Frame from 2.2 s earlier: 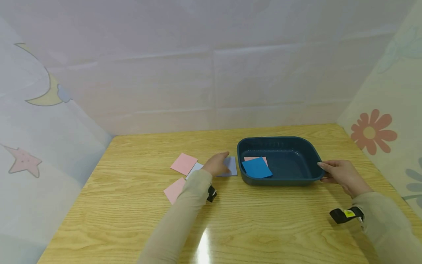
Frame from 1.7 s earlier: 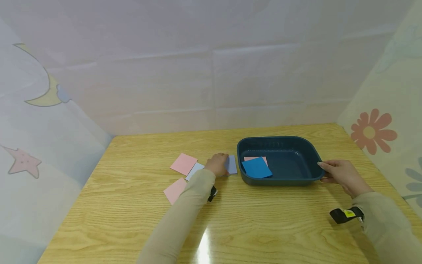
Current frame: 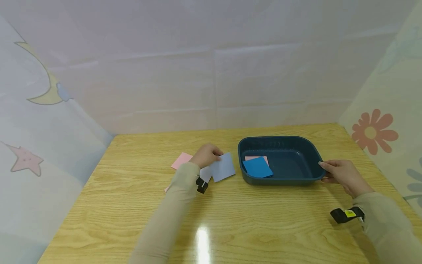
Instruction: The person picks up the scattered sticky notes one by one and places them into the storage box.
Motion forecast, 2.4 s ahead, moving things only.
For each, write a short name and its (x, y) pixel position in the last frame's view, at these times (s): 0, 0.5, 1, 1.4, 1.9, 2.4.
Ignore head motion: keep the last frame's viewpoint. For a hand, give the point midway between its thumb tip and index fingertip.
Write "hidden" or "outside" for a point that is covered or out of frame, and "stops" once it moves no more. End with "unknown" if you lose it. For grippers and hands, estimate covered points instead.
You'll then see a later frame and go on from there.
lavender sticky note pad: (222, 167) (222, 171) (227, 175) (230, 176) (232, 174) (239, 171)
left hand: (226, 157) (225, 159) (230, 162) (234, 163) (236, 161) (242, 159)

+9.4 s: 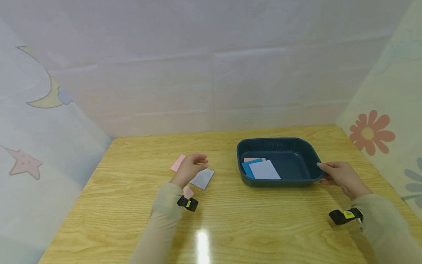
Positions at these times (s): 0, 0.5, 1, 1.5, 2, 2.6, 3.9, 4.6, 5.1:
pink sticky note pad: (187, 193) (187, 193) (187, 193) (187, 193) (187, 193) (187, 193) (183, 198) (193, 191) (203, 195)
left hand: (212, 161) (209, 165) (201, 170) (195, 173) (190, 178) (184, 184) (185, 192) (196, 178) (209, 181)

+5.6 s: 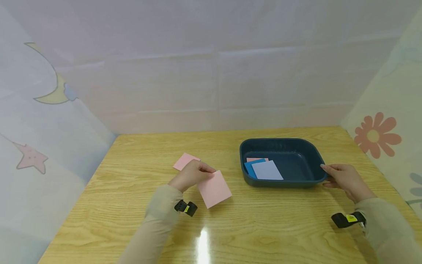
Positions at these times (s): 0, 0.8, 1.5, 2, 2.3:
pink sticky note pad: (214, 189) (225, 186) (231, 181) (238, 180) (243, 179)
left hand: (218, 175) (228, 172) (234, 167) (242, 166) (245, 164)

